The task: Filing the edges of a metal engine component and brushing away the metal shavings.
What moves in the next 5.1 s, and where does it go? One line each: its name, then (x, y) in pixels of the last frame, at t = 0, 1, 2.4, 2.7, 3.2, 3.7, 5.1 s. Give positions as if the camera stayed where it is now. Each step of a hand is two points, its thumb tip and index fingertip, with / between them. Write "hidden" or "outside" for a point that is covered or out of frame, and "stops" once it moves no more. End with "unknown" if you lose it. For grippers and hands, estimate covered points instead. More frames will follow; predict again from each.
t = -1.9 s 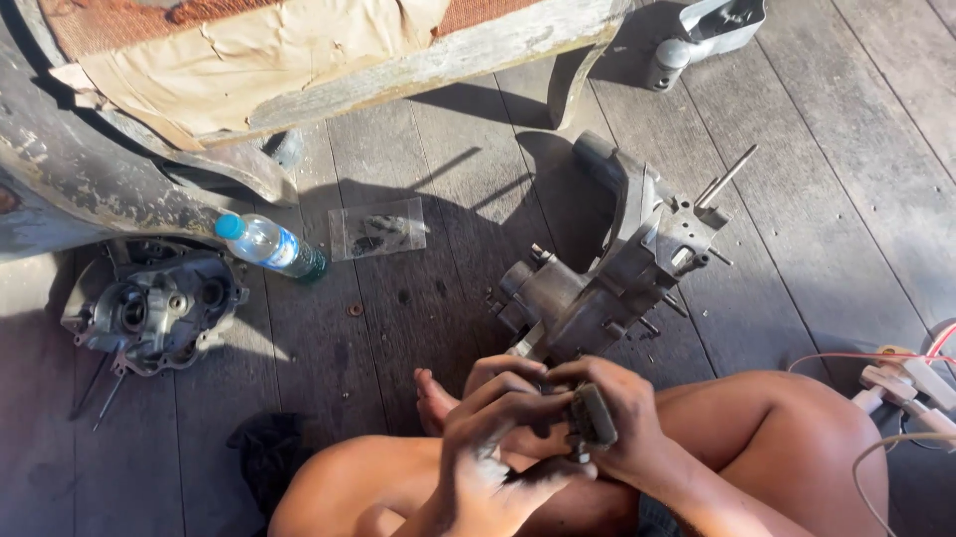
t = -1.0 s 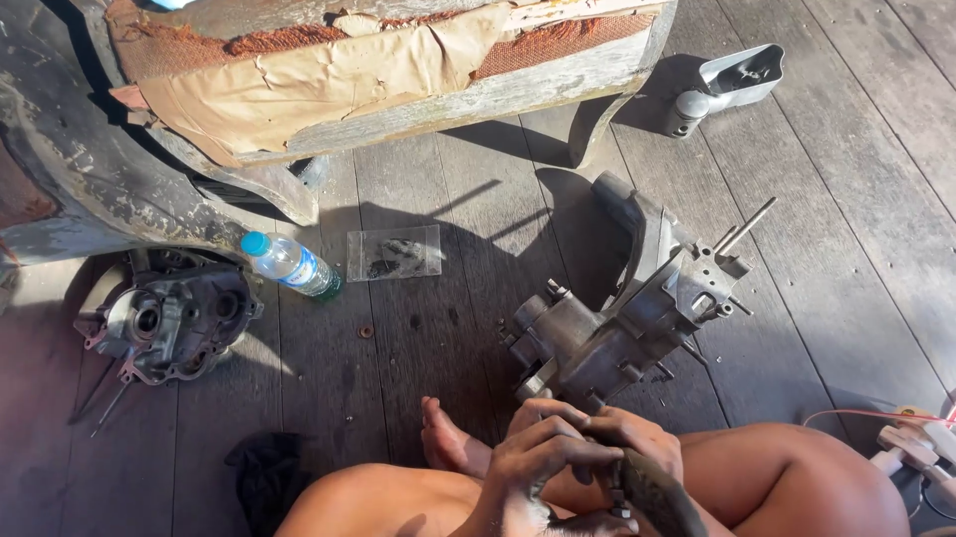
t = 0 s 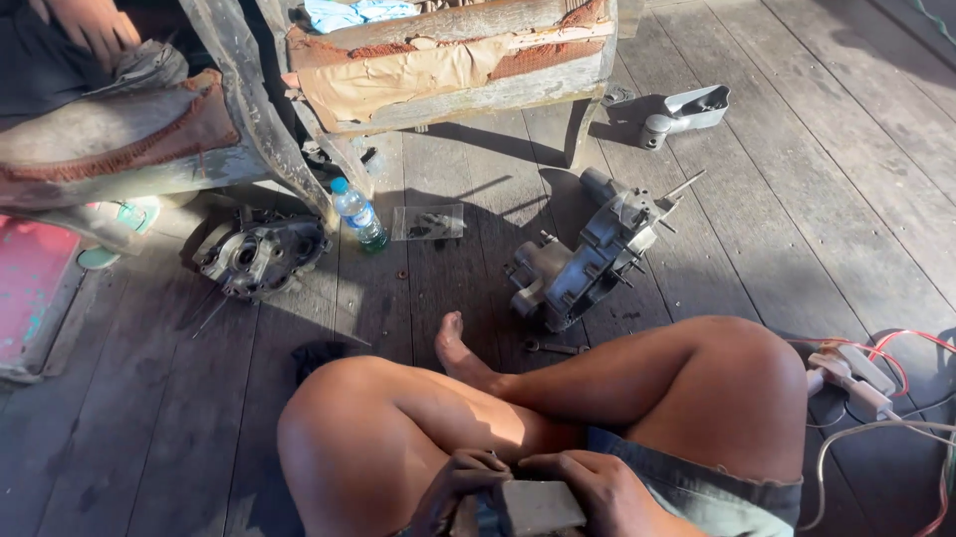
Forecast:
flat gray filing stone: (541, 507) outside (577, 293) (562, 303) (585, 302) (568, 313) (561, 305)
small dark metal bolt: hidden hidden (574, 336) (558, 340) (579, 351) (561, 330) (552, 341)
left hand: (496, 502)/(505, 478) (540, 520)/(558, 519) (409, 115)/(416, 117) (412, 111)/(415, 113) (412, 111)/(415, 115) (408, 112)/(413, 114) (401, 116)/(411, 121)
right hand: (550, 512)/(526, 471) outside/(570, 513) (544, 306)/(549, 286) (555, 311)/(546, 292) (550, 323)/(547, 297) (559, 310)/(548, 286) (549, 321)/(539, 299)

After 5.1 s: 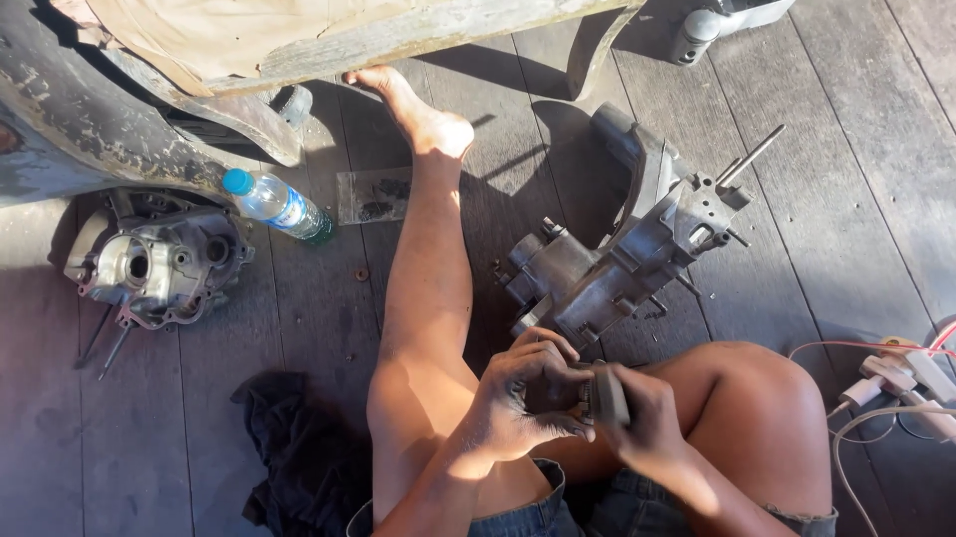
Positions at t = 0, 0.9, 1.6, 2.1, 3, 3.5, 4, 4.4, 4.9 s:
flat gray filing stone: (609, 400) (693, 363) (678, 361) (631, 345) (594, 355) (594, 358) (603, 371) (606, 354) (684, 305)
small dark metal bolt: (586, 406) (596, 394) (602, 385) (574, 356) (543, 371) (551, 380) (552, 368) (553, 359) hidden
left hand: (348, 87)/(367, 71) (349, 89)/(361, 68) (349, 86)/(361, 63) (478, 209)/(512, 204) (561, 371)/(565, 368) (571, 380)/(570, 365) (574, 383)/(574, 374) (553, 373)/(553, 393) (601, 354)/(599, 338)
right hand: (592, 421)/(578, 389) (635, 371)/(622, 357) (629, 379)/(609, 371) (640, 380)/(625, 331) (601, 388)/(610, 342) (600, 395)/(611, 348) (605, 400)/(621, 354) (609, 382)/(627, 333) (713, 358)/(693, 305)

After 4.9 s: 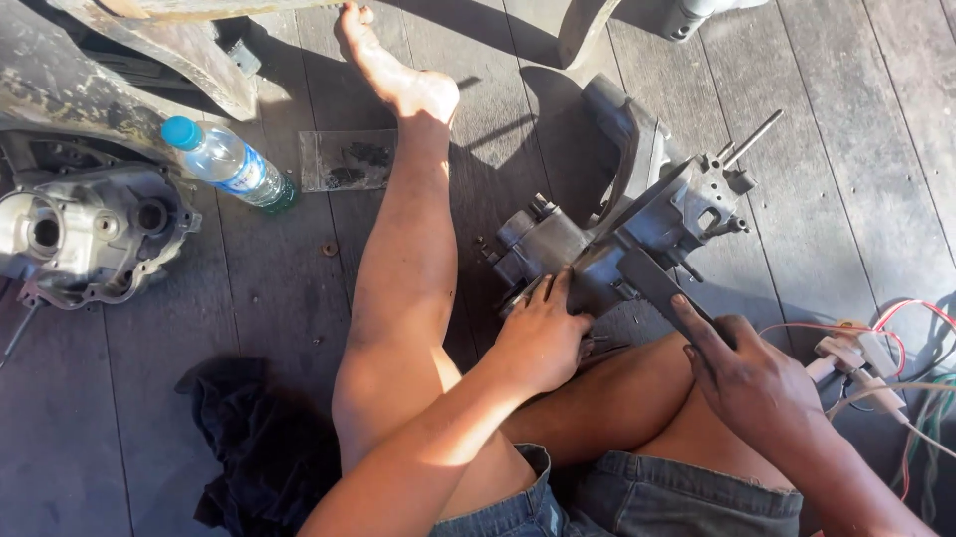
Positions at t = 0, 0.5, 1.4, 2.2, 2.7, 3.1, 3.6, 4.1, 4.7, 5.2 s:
flat gray filing stone: (672, 298) (692, 311) (681, 236) (741, 233) (680, 256) (669, 221) (646, 287) (649, 325) (632, 317) (652, 337)
small dark metal bolt: hidden hidden hidden hidden hidden hidden (596, 371) hidden hidden (577, 382)
engine crankcase half with long arm and studs: (624, 231) (618, 237) (635, 235) (637, 243) (637, 235) (633, 238) (640, 239) stops
left hand: (583, 346)/(580, 329) (578, 355)/(571, 339) (582, 358)/(574, 339) (574, 357)/(565, 348) (578, 360)/(571, 350) (575, 362)/(567, 351) (582, 376)/(581, 355) (578, 375)/(573, 360) (570, 386)/(569, 372) (562, 380)/(562, 375)
right hand: (698, 353)/(683, 299) (713, 352)/(708, 296) (691, 293)/(694, 231) (737, 303)/(738, 237) (691, 306)/(693, 245) (685, 280)/(686, 216) (670, 334)/(662, 278) (687, 370)/(658, 306) (655, 366)/(638, 310) (677, 386)/(657, 330)

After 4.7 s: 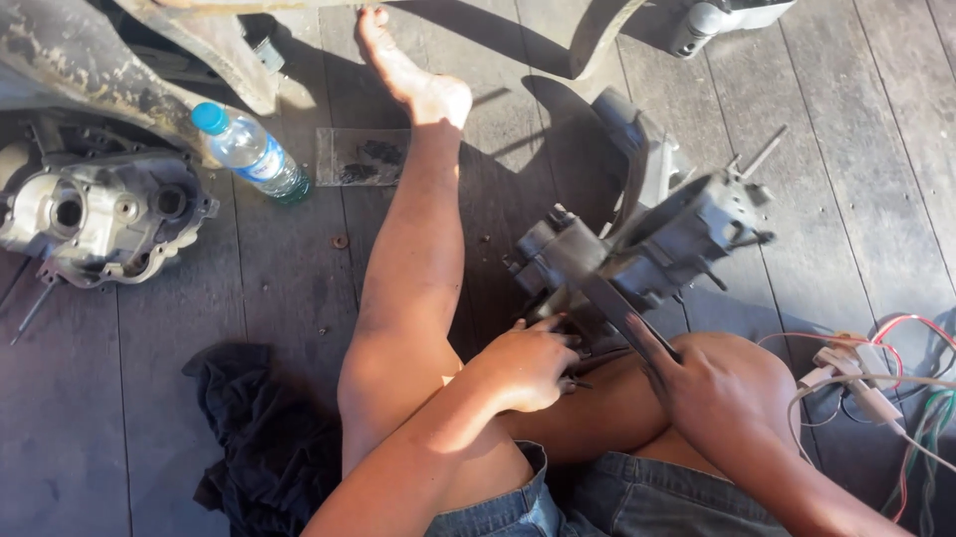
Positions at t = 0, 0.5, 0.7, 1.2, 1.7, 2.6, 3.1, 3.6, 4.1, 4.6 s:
flat gray filing stone: (627, 322) (646, 342) (606, 312) (631, 327) (652, 347) (621, 340) (612, 355) (570, 315) (568, 313) (584, 322)
small dark metal bolt: hidden (573, 385) (577, 386) (582, 392) (581, 386) (582, 394) (583, 388) (540, 325) (541, 303) (542, 301)
left hand: (566, 389)/(566, 375) (559, 383)/(558, 379) (553, 382)/(556, 381) (568, 389)/(569, 382) (566, 384)/(565, 384) (568, 392)/(567, 391) (570, 392)/(569, 384) (534, 334)/(523, 342) (534, 308)/(529, 319) (535, 305)/(529, 326)
right hand: (650, 371)/(634, 315) (671, 390)/(652, 335) (635, 356)/(618, 303) (649, 372)/(635, 321) (670, 395)/(661, 343) (654, 382)/(651, 323) (640, 402)/(633, 344) (585, 364)/(579, 315) (584, 356)/(576, 311) (600, 372)/(597, 316)

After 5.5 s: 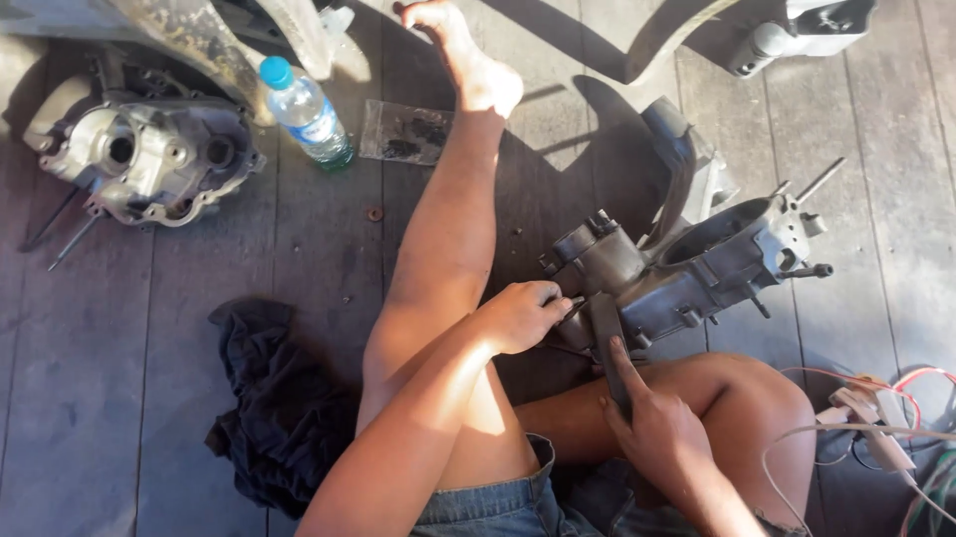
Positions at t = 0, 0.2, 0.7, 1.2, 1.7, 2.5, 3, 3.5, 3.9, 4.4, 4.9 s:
flat gray filing stone: (612, 351) (603, 313) (607, 327) (601, 318) (602, 334) (598, 333) (595, 311) (612, 342) (601, 309) (607, 325) (601, 326)
small dark metal bolt: (571, 303) (567, 294) (564, 286) (558, 279) (559, 274) (563, 290) (566, 288) (577, 294) (567, 283) stops
engine crankcase half with long arm and studs: (675, 257) (692, 239) (701, 237) (694, 237) (695, 238) (680, 239) (686, 240) (704, 248) (686, 238) (691, 232) (680, 238)
left hand: (563, 303)/(554, 318) (562, 294)/(552, 316) (556, 290)/(547, 306) (551, 286)/(545, 297) (556, 287)/(545, 288) (559, 300)/(547, 297) (563, 296)/(547, 310) (567, 296)/(555, 315) (564, 280)/(556, 305) (560, 272)/(551, 290) (560, 283)/(549, 296)
right hand: (608, 403)/(620, 336) (602, 358)/(607, 298) (608, 381)/(615, 314) (599, 374)/(607, 311) (606, 386)/(607, 318) (597, 388)/(604, 324) (603, 374)/(614, 310) (610, 389)/(615, 324) (605, 356)/(607, 302) (601, 367)/(618, 307) (609, 380)/(622, 318)

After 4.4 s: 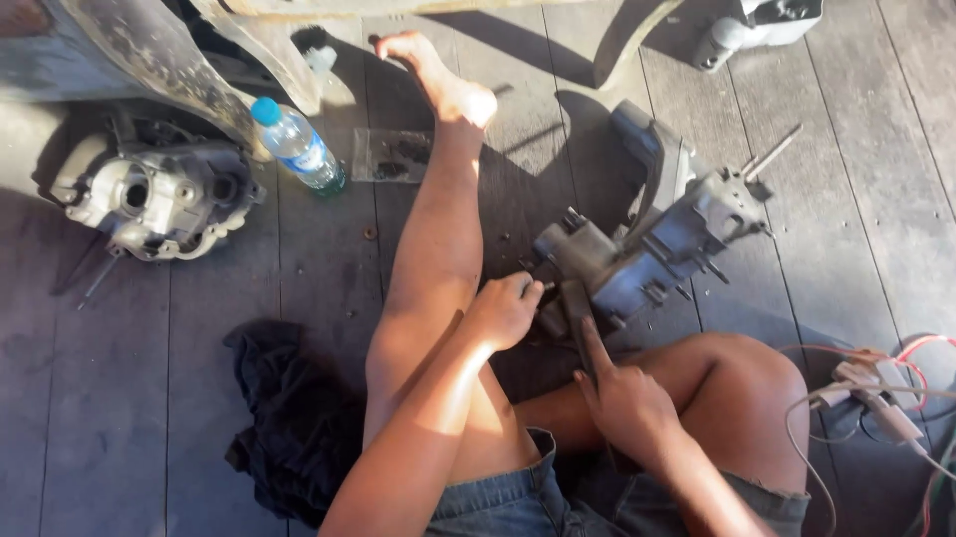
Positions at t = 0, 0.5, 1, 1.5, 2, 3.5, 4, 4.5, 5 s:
flat gray filing stone: (584, 331) (580, 333) (587, 358) (598, 377) (545, 265) (558, 333) (531, 261) (547, 278) (544, 283)
small dark metal bolt: (542, 286) (541, 292) (518, 290) hidden hidden hidden hidden hidden hidden
engine crankcase half with long arm and studs: (645, 239) (636, 244) (631, 256) (650, 257) (650, 257) (662, 245) (652, 243) (660, 239) (664, 238)
left hand: (536, 286)/(530, 303) (536, 295)/(528, 309) (521, 296)/(509, 298) (565, 348)/(574, 324) (526, 285)/(530, 264) (580, 327)/(572, 276) (534, 294)/(533, 250) (544, 306)/(539, 260) (544, 317)/(535, 265)
right hand: (581, 372)/(593, 314) (592, 384)/(599, 325) (598, 405)/(590, 343) (618, 384)/(585, 346) (711, 246)/(765, 207) (697, 256)/(713, 225) (685, 258)/(706, 226) (696, 252)/(708, 227) (719, 243)/(718, 223)

